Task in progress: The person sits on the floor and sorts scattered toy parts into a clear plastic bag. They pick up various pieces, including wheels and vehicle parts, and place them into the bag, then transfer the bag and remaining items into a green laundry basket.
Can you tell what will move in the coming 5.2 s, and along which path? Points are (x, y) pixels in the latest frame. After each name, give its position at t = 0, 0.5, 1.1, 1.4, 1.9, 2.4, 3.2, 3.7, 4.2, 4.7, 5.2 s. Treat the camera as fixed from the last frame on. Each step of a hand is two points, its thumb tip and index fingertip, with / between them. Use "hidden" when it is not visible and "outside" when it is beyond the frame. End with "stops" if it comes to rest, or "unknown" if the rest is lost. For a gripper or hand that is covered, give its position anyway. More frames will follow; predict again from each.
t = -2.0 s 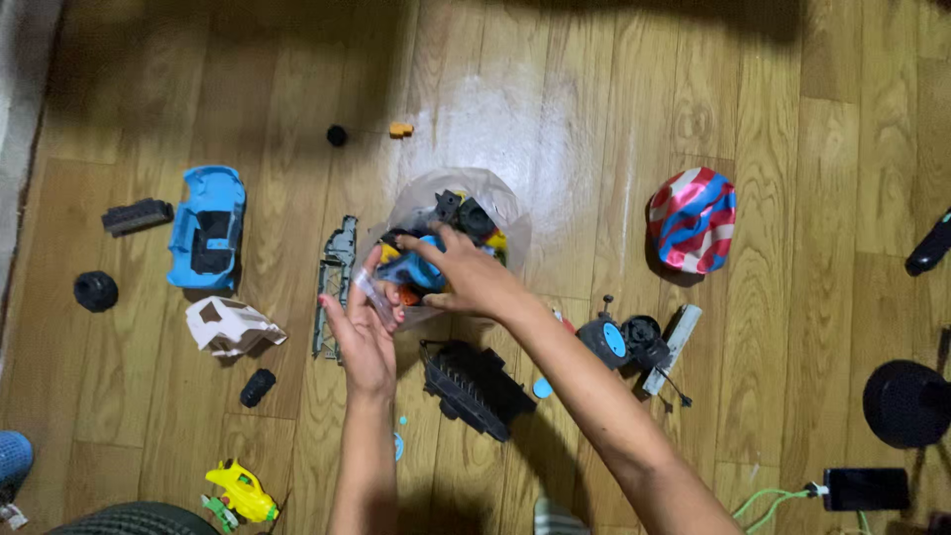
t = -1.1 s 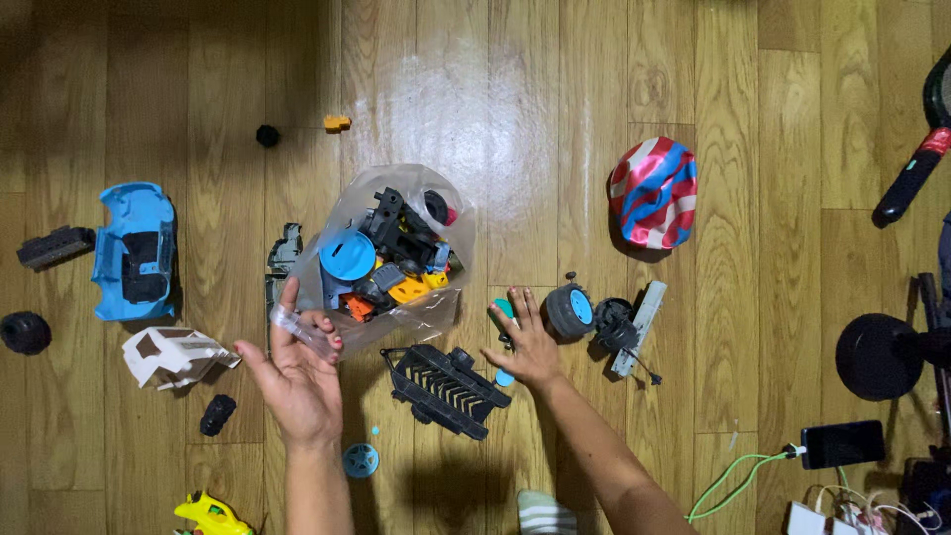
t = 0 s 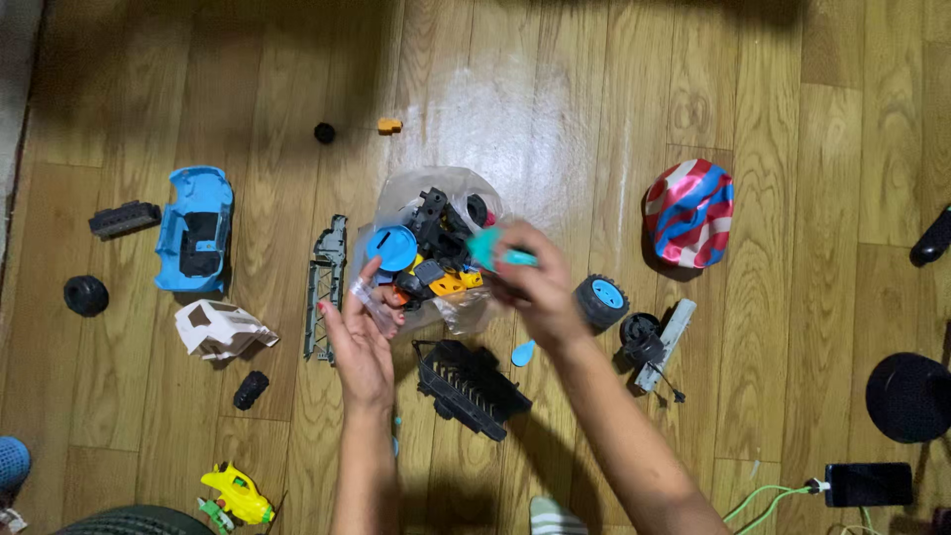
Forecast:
handful of small teal, white and red pieces: (495, 250) (398, 281) hidden hidden hidden hidden hidden hidden hidden hidden hidden
large toy wheel with blue hub: (600, 299) (593, 281) (585, 268) (470, 255) (401, 304) stops
small axle with black ends: (612, 295) (612, 295) (612, 295) (612, 295) (609, 251) hidden hidden hidden hidden hidden hidden
light blue plastic spoon: (523, 352) (523, 352) (523, 352) (523, 352) (523, 352) (530, 337) (531, 333) (472, 246) (407, 252) (392, 249) (258, 389)
left hand: (317, 303)/(377, 262) (309, 303)/(374, 262) (317, 311)/(368, 265) (321, 324)/(365, 271) (322, 320)/(367, 267) (326, 316)/(373, 265) (324, 320)/(368, 272) (332, 324)/(373, 277) (326, 329)/(369, 281) (345, 359)/(362, 338) (269, 512)/(267, 511)
right hand: (505, 270)/(502, 259) (570, 260)/(585, 247) (607, 282)/(589, 238) (489, 253)/(481, 223) (603, 249)/(610, 241) (507, 360)/(522, 325) (539, 317)/(539, 324) (455, 231)/(460, 274) (408, 267)/(407, 261) (434, 248)/(431, 249) (373, 349)/(365, 364)

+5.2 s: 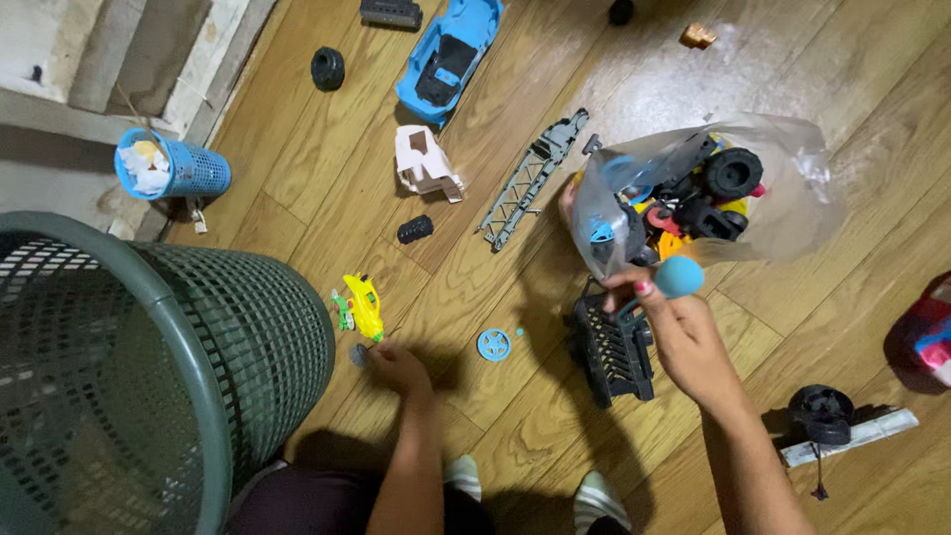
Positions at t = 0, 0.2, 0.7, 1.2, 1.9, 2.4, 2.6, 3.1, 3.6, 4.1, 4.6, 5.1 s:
clear plastic bag of toy parts: (695, 196) (695, 196) (695, 196) (695, 196) (695, 196) (695, 196) (695, 196) (695, 196) (695, 196) (680, 246) (713, 272) (711, 265)
light blue plastic spoon: (669, 281) (615, 292) (594, 290) (616, 319) (748, 411) (901, 512) (848, 500) (874, 529) stops
small black ridged piece: (415, 229) (415, 229) (415, 229) (426, 256) (705, 393) (851, 494) (806, 489) (840, 526) stops
grey bar with black wheel and axle: (844, 435) (844, 435) (844, 435) (844, 435) (844, 435) (844, 435) (844, 435) (850, 466) (815, 428) (745, 387) (709, 315) (718, 248)
black round wheel rim: (819, 406) (819, 406) (819, 406) (819, 406) (819, 406) (819, 406) (819, 406) (819, 406) (753, 413) (649, 334) stops
left hand: (379, 340)/(375, 338) (353, 332)/(347, 327) (408, 258)/(381, 234) (436, 262)/(419, 252) (719, 419)/(709, 379) (756, 454)/(765, 426) (756, 456)/(770, 435) (723, 423)/(732, 404) (638, 391)/(645, 371) (620, 288)/(622, 266) (614, 316)/(639, 274) (597, 302)/(633, 267)
right hand: (646, 283)/(609, 289) (601, 306)/(574, 311) (588, 307)/(572, 308) (620, 338)/(609, 337) (714, 416)/(710, 407) (868, 506)/(868, 497) (822, 490)/(825, 484) (793, 453)/(889, 475) (732, 451)/(792, 415) (694, 399)/(734, 377) (777, 287)/(724, 277) (742, 293)/(760, 275)

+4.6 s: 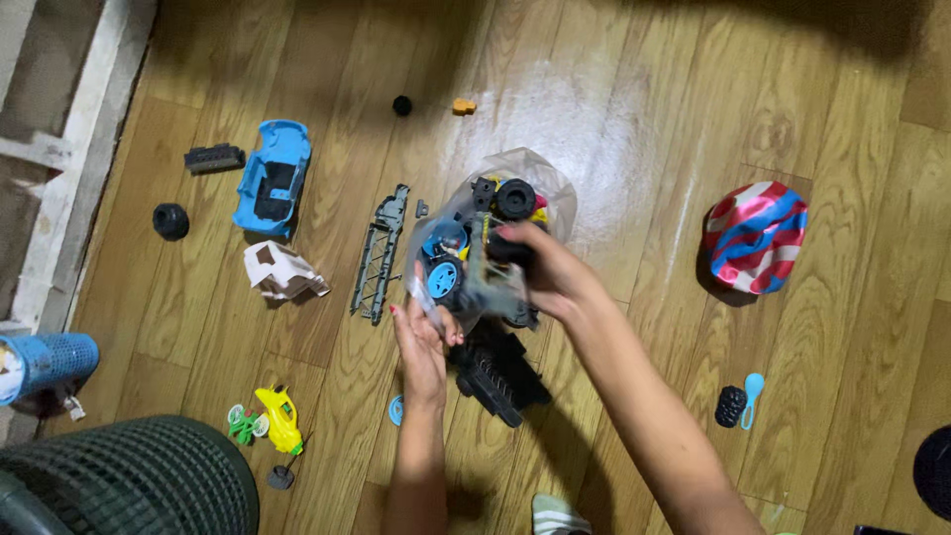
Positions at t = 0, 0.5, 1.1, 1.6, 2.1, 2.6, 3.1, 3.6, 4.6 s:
clear plastic bag of toy parts: (490, 238) (480, 233) (484, 223) (484, 223) (479, 235) (470, 235) (451, 244) (418, 269) (396, 329)
grey bar with black wheel and axle: (490, 272) (476, 219) stops
black round wheel rim: (519, 308) (519, 308) (524, 297) (495, 237) (501, 221) (501, 221) hidden hidden hidden
blue spoked hubcap: (397, 410) (397, 410) (397, 410) (429, 402) (417, 382) (400, 353) (414, 326) (431, 293) hidden
yellow toy with green bicycle: (276, 421) (276, 421) (276, 421) (276, 421) (276, 421) (276, 421) (276, 421) (315, 410) (401, 368)
left hand: (390, 307)/(419, 266) (371, 302)/(410, 262) (399, 355)/(380, 344) (444, 398)/(416, 370) (440, 396)/(432, 387) (410, 339)/(397, 330) (490, 269)/(464, 233) (340, 406)/(278, 419) (403, 392)/(411, 330)
right hand: (497, 229)/(483, 238) (493, 244)/(511, 224) (519, 313)/(522, 276) (483, 264)/(502, 211) (534, 222)/(550, 187) (531, 232)/(544, 230) (517, 234)/(524, 226) (460, 238)/(463, 248) (469, 314)/(470, 325)

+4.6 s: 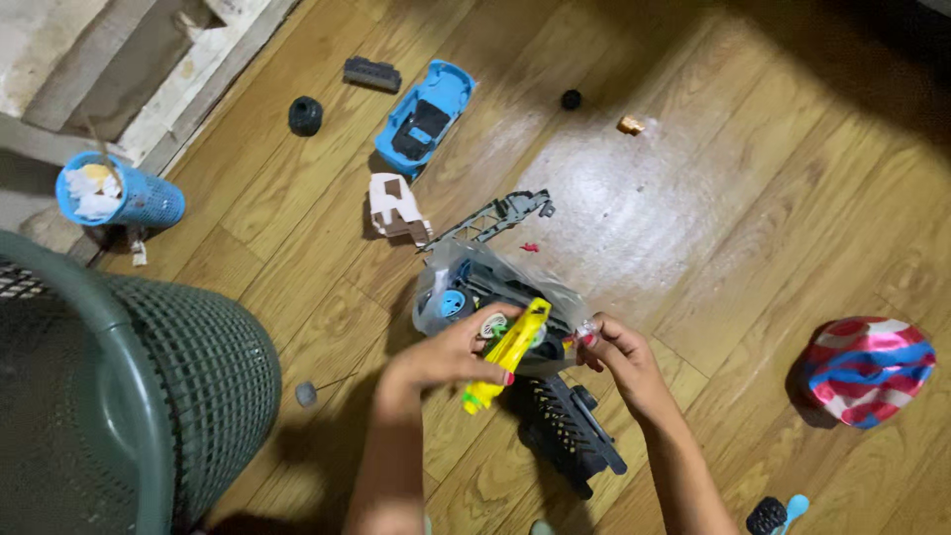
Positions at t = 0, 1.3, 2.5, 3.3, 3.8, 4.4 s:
clear plastic bag of toy parts: (498, 305) (547, 322) (563, 297) (585, 305) stops
yellow toy with green bicycle: (505, 352) (595, 324) (614, 312) (628, 326) (637, 334) (637, 334)
grey disc on thin rod: (306, 392) (306, 392) (407, 349) hidden hidden hidden
grey toy crane truss: (490, 220) (490, 220) (490, 220) (490, 220) (500, 240) (517, 214)
tiny grey toy part: (547, 210) (547, 210) (547, 210) (547, 210) (547, 210) (593, 226)
left hand: (506, 381)/(525, 319) (473, 334)/(479, 332) (407, 343)/(410, 335) (496, 328)/(498, 313) (432, 276)/(446, 266) (498, 273)/(485, 251)
right hand: (590, 338)/(584, 348) (658, 343)/(645, 338) (577, 348)/(581, 313) (602, 331)/(629, 300) (605, 285)/(615, 271) (582, 240)/(599, 225)

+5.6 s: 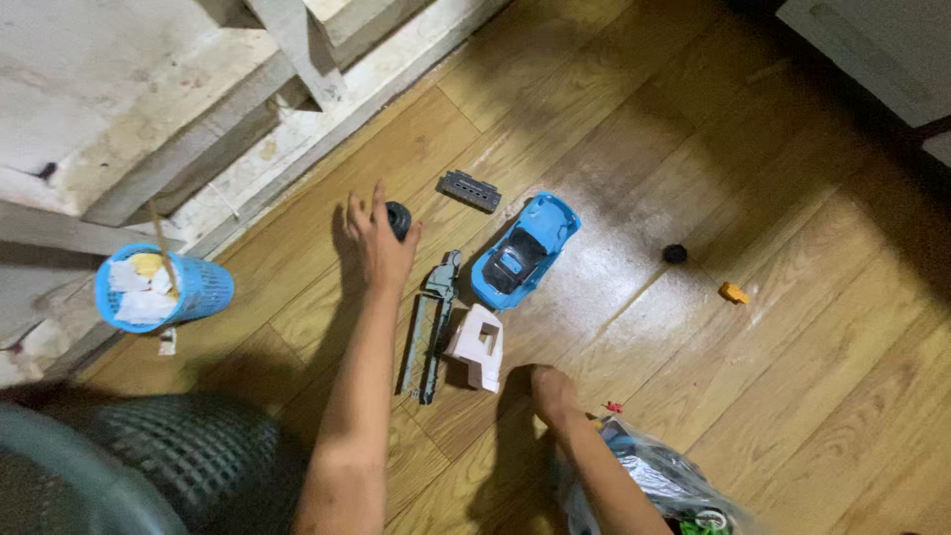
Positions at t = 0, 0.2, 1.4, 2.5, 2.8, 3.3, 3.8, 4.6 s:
clear plastic bag of toy parts: (654, 487) (654, 487) (654, 487) (654, 487) (663, 498) (618, 492) (552, 468) (585, 432)
dark grey rectangular toy part: (468, 190) (468, 190) (451, 275) hidden hidden hidden hidden hidden
small black wheel: (675, 254) (675, 254) (721, 278) hidden hidden hidden hidden hidden
small orange block: (733, 293) (733, 293) hidden (670, 504) (618, 448) (618, 448) hidden hidden
tiny red piece: (612, 406) (612, 406) (612, 406) (612, 406) (612, 406) (612, 406) (612, 406) (653, 464)
left hand: (417, 230)/(379, 192) (426, 220)/(409, 185) (437, 286)/(425, 273) (601, 534)/(629, 468) (585, 505)/(574, 489) (570, 510)/(569, 513) (490, 470)/(497, 454) (500, 440)/(492, 362)
right hand: (539, 388)/(538, 385) (540, 386)/(538, 379) (685, 285)/(689, 287) (670, 525)/(674, 495) (588, 529)/(591, 476) outside/(668, 531) (649, 423)/(642, 431) (657, 479)/(653, 458)

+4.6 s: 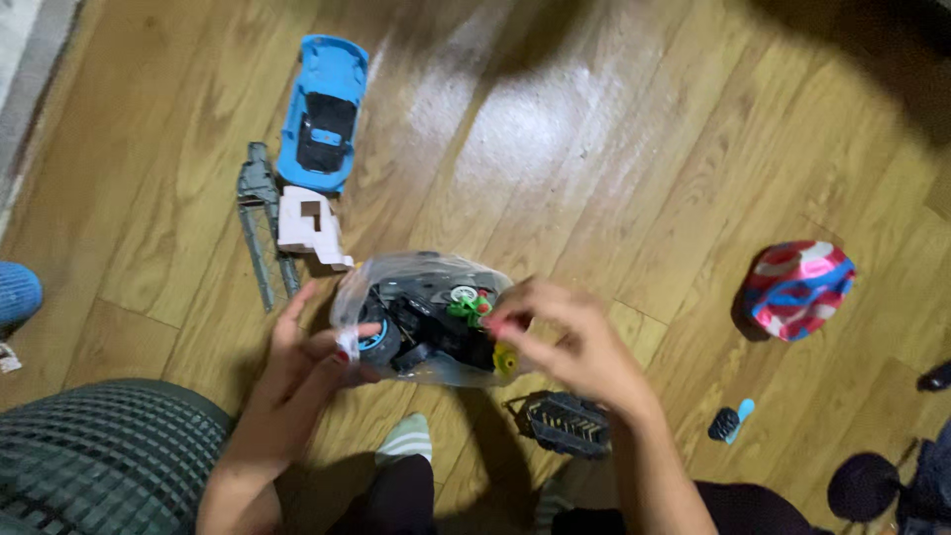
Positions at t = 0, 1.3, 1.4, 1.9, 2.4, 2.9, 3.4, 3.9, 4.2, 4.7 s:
clear plastic bag of toy parts: (431, 317) (567, 284) (562, 279) (549, 314) (602, 303) (616, 317) (579, 299) (578, 310) (578, 310) (570, 277)
deflated red, white and blue ball: (798, 290) (798, 290) (798, 290) (798, 290) (798, 290) (798, 290) (821, 309) (820, 308) (828, 307) (828, 307)
left hand: (336, 359)/(315, 287) (499, 359)/(481, 320) (517, 373)/(489, 322) (485, 328)/(486, 316) (481, 308)/(481, 292) (499, 314)/(502, 300) (463, 320)/(467, 298) (397, 305)/(402, 292) (505, 360)/(486, 304) (553, 299)/(558, 279)
right hand: (509, 332)/(504, 315) (669, 321)/(719, 286) (646, 323)/(675, 296) (598, 337)/(597, 332) (656, 355)/(648, 350) (662, 364)/(651, 357) (784, 286)/(817, 297) (762, 321)/(798, 317) (750, 392)/(737, 358) (593, 317)/(593, 277)

